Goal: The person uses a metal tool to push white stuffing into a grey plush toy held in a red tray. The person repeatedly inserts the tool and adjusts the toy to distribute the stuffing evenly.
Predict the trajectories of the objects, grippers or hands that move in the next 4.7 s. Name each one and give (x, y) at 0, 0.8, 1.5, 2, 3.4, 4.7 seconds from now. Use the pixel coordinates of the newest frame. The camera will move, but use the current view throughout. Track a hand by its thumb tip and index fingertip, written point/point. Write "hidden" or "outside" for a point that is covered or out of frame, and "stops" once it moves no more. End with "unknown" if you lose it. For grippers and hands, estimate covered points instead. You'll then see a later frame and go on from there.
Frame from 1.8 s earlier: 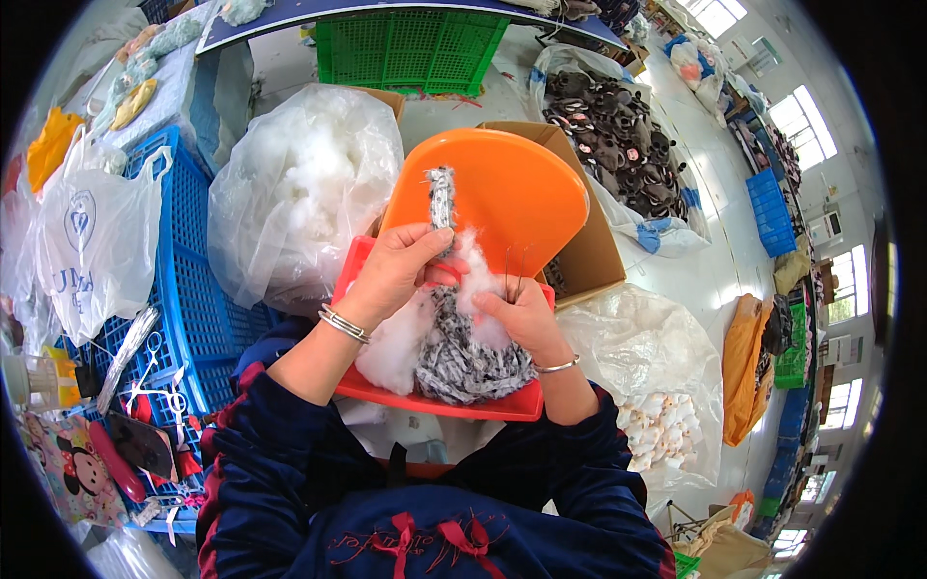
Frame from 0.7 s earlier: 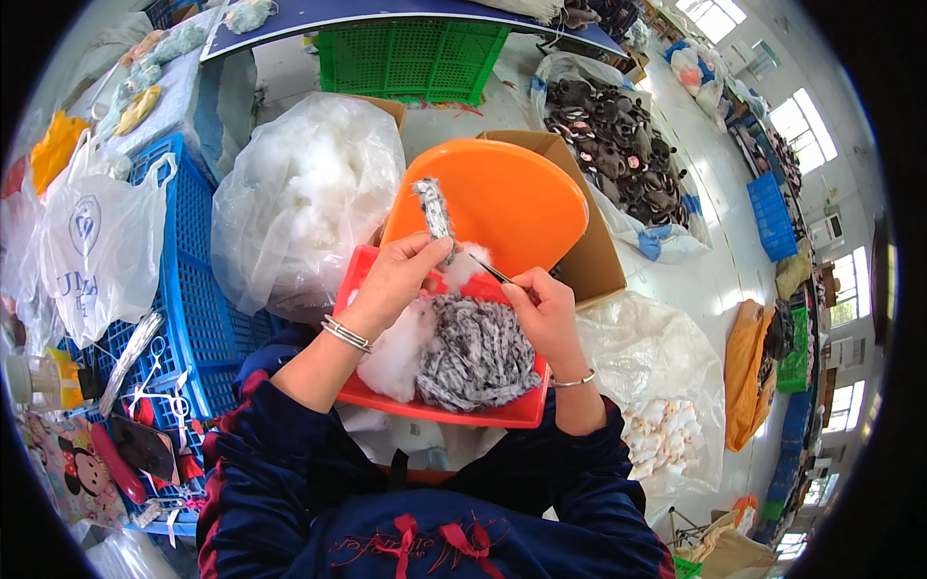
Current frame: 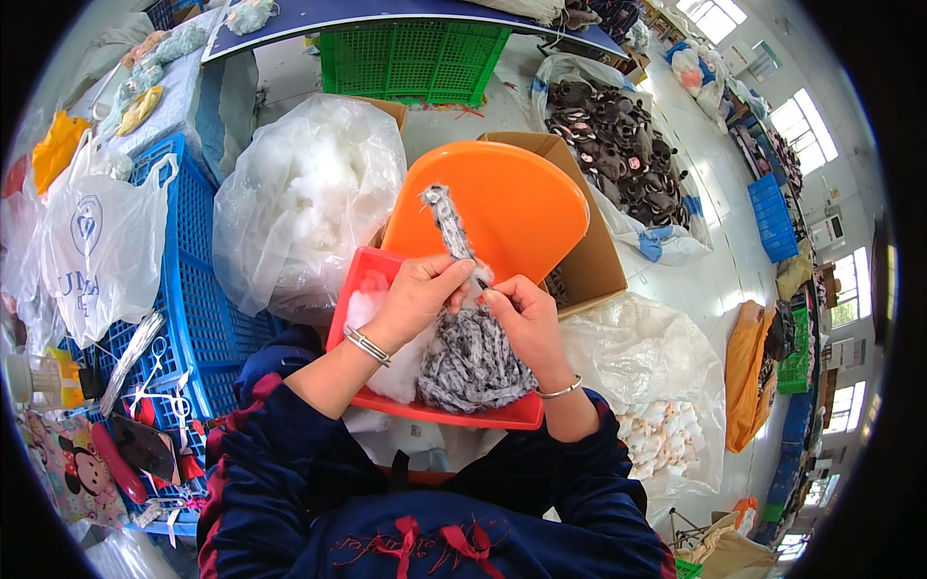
metal tweezers: (485, 287) (489, 283) (498, 282) (483, 283) hidden (561, 250)
grey plush tube: (450, 226) (429, 211) (430, 211) (430, 212) (459, 260) (505, 281)
small tuft of white stuffing: (479, 275) (462, 274) (465, 268) (465, 269) (471, 293) (451, 349)
left hand: (469, 263)/(469, 285) (445, 242)/(444, 269) (436, 235)/(438, 258) (448, 247)/(447, 273) (476, 270)/(480, 281) (490, 297)/(487, 327)
right hand: (488, 298)/(492, 299) (498, 294)/(505, 300) (506, 295)/(515, 290) (489, 295)/(496, 296) (483, 294)/(485, 302) (532, 255)/(528, 264)

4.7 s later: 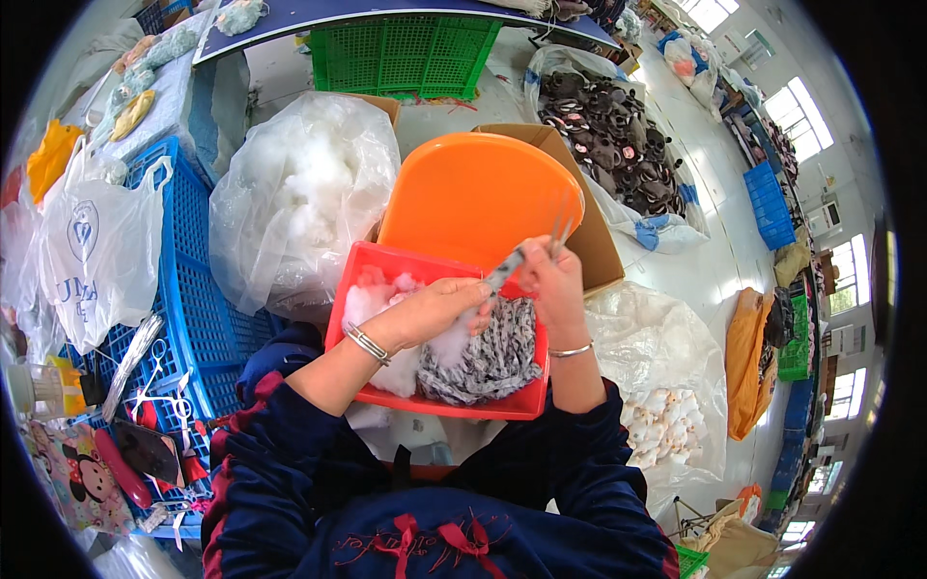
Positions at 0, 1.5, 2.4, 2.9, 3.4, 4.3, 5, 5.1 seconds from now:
metal tweezers: (558, 240) (582, 236) (541, 241) (608, 249) (617, 232) hidden (519, 263) (521, 262)
grey plush tube: (503, 272) (519, 284) (515, 272) (542, 264) hidden hidden hidden hidden
left hand: (488, 288)/(486, 318) (500, 310)/(501, 328) (490, 310)/(485, 325) (486, 301)/(483, 314) (433, 231)/(440, 245) (435, 243)/(438, 253) (489, 319)/(486, 321) (489, 316)/(481, 326)
right hand: (529, 245)/(525, 255) (546, 243)/(547, 255) (509, 265)/(506, 269) (586, 241)/(583, 244) (601, 236)/(597, 241) (474, 314)/(483, 309) (508, 289)/(506, 289) (509, 288)/(506, 289)

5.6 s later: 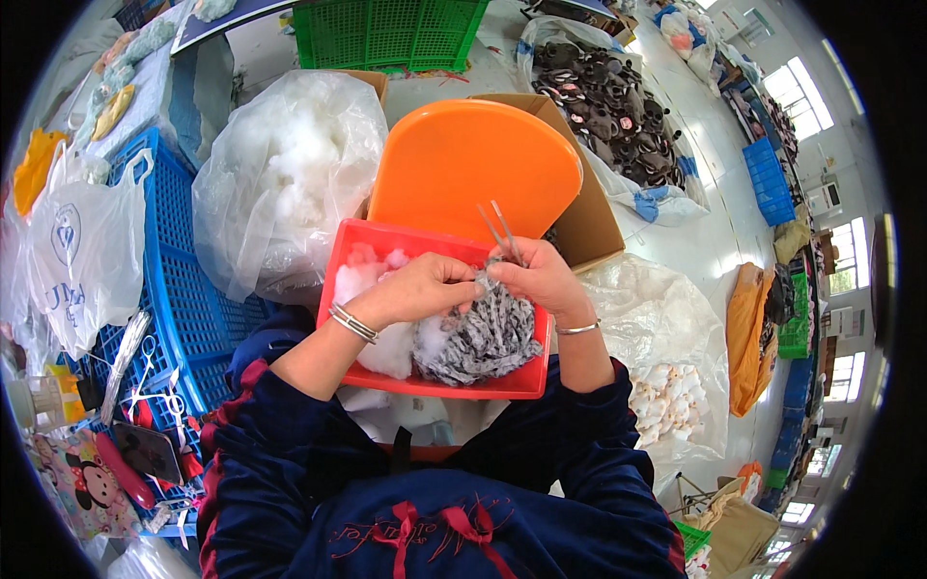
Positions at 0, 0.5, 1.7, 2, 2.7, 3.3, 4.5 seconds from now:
metal tweezers: (503, 237) (525, 217) (487, 251) (489, 251) (476, 255) (464, 243) (472, 318)
grey plush tube: (488, 275) (488, 224) (431, 196) (435, 188) (448, 211) (436, 177) (377, 162)
left hand: (481, 288)/(467, 305) (476, 252)/(485, 250) (444, 223)/(449, 232) (447, 232)/(451, 240) (459, 234)/(454, 254) (443, 215)/(434, 240) (404, 185)/(401, 201)
right hand: (499, 261)/(496, 260) (503, 247)/(501, 244) (505, 262)/(506, 261) (509, 262)/(511, 263) (489, 264)/(489, 270) (476, 258)/(474, 263) (494, 319)/(502, 314)

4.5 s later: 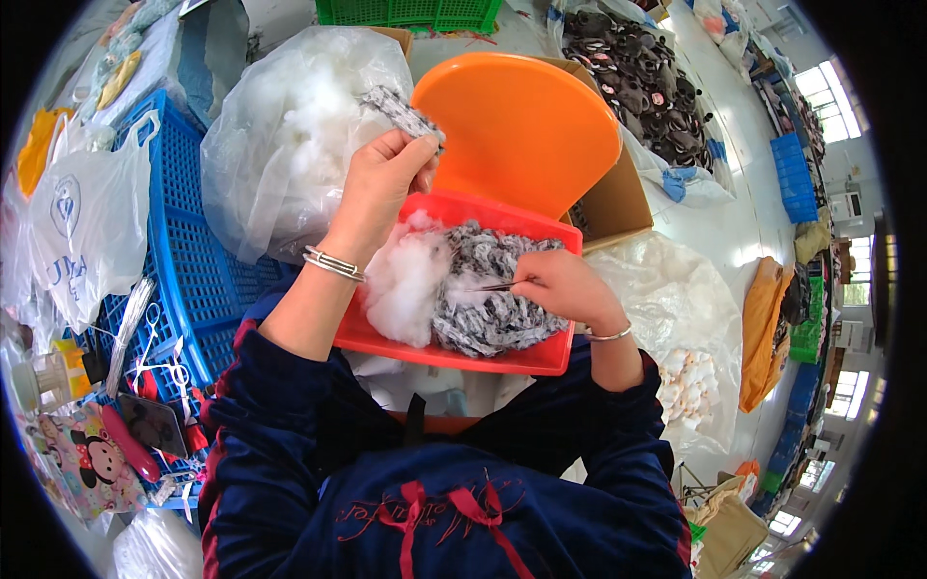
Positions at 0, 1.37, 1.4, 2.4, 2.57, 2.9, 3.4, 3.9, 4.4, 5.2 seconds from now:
metal tweezers: (497, 287) (516, 214) (516, 214) (529, 212) (520, 211) (512, 217) (512, 221) (516, 216) (521, 210) (612, 185)
grey plush tube: (403, 114) (443, 143) (443, 143) (444, 146) (441, 149) (461, 166) (473, 182) (476, 195) (459, 178) (539, 220)
small tuft of white stuffing: (463, 294) (481, 208) (481, 208) (499, 206) (492, 204) (501, 204) hidden hidden hidden hidden
left hand: (432, 140)/(428, 157) (460, 165)/(466, 190) (461, 165)/(467, 191) (474, 177)/(475, 195) (472, 173)/(477, 192) (488, 192)/(490, 214) (495, 202)/(491, 224) (497, 200)/(501, 208) (466, 174)/(473, 189) (506, 249)/(496, 273)
right hand: (520, 289)/(529, 284) (528, 228)/(535, 228) (527, 228)/(535, 228) (539, 228)/(548, 223) (533, 229)/(543, 224) (518, 225)/(524, 229) (512, 228)/(517, 232) (511, 232)/(516, 233) (539, 228)/(537, 232) (583, 192)/(580, 203)

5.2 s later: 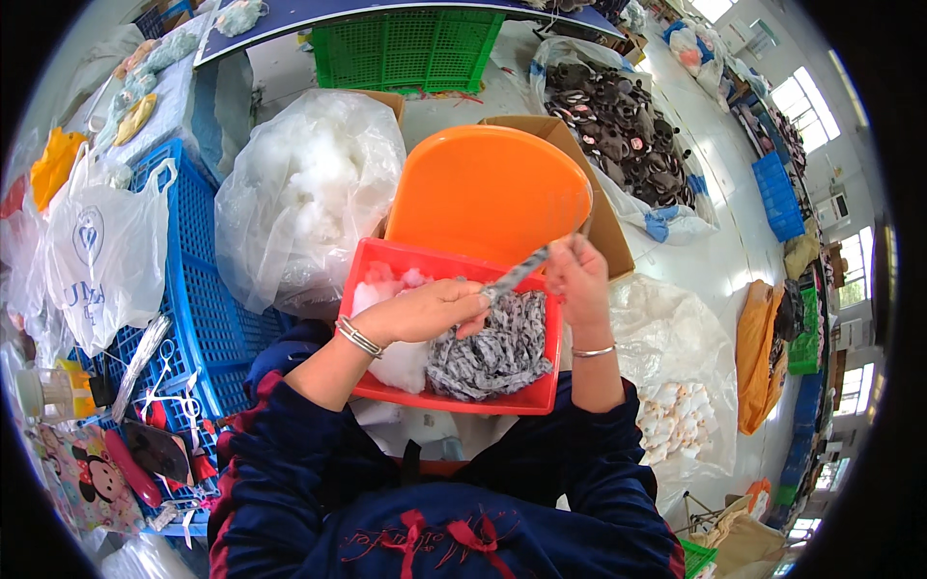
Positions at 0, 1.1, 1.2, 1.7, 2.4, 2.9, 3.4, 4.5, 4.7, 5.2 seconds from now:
metal tweezers: (582, 236) (560, 239) (589, 234) (652, 223) (483, 314) (517, 298) (567, 268) (491, 277) stops
grey plush tube: (517, 274) (515, 284) (522, 281) (614, 231) hidden hidden hidden hidden hidden hidden
grey plush tube: hidden hidden hidden hidden hidden (488, 302) (497, 278) (451, 225) (443, 218) (446, 218)
left hand: (488, 300)/(480, 322) (506, 308)/(509, 313) (495, 308)/(491, 325) (480, 289)/(477, 306) (438, 233)/(441, 242) (492, 305)/(496, 295) (458, 270)/(460, 275) (463, 256)/(465, 257) (456, 249)/(458, 251) (458, 249)/(460, 254)
right hand: (556, 245)/(554, 255) (538, 255)/(538, 263) (561, 251)/(560, 259) (639, 227)/(644, 223) (487, 336)/(495, 320) (501, 332)/(494, 322) (541, 289)/(538, 300) (505, 291)/(501, 288) (507, 289)/(503, 285) (509, 288)/(509, 290)

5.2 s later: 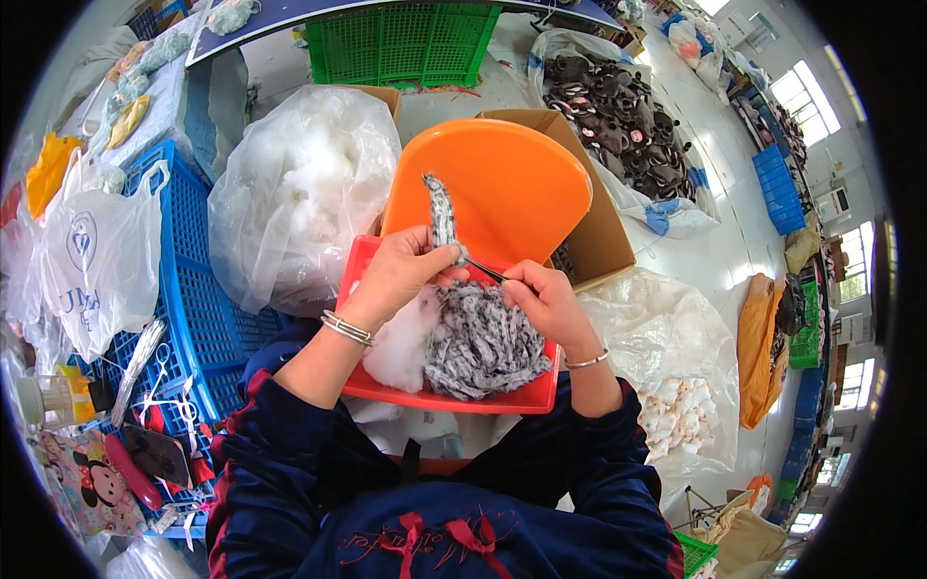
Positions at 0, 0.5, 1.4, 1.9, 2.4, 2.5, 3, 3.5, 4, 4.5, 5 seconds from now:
metal tweezers: (488, 271) (490, 274) (477, 268) (475, 258) (453, 268) (417, 290) (509, 254) (502, 257) (506, 256) (520, 247) (511, 247)
grey plush tube: (442, 214) (440, 215) (444, 219) (435, 197) (355, 175) (373, 181) (432, 229) (444, 236) (428, 220) (422, 218) (430, 228)
large clump of white stuffing: (401, 343) (401, 343) (401, 343) (401, 343) (401, 343) (380, 337) (431, 321) (458, 314) (444, 306) stops
left hand: (454, 247)/(457, 251) (458, 255)/(454, 266) (458, 239)/(458, 259) (466, 237)/(464, 257) (394, 182)/(397, 203) (401, 186)/(401, 210) (458, 253)/(455, 269) (472, 263)/(466, 281) (451, 250)/(454, 263) (454, 239)/(461, 252) (459, 248)/(462, 265)
right hand: (508, 286)/(508, 287) (509, 288)/(512, 290) (491, 281)/(487, 287) (484, 269)/(477, 274) (443, 292)/(452, 276) (410, 312)/(421, 283) (484, 285)/(484, 252) (475, 293)/(485, 242) (506, 262)/(501, 242) (486, 280)/(483, 272) (494, 270)/(488, 264)

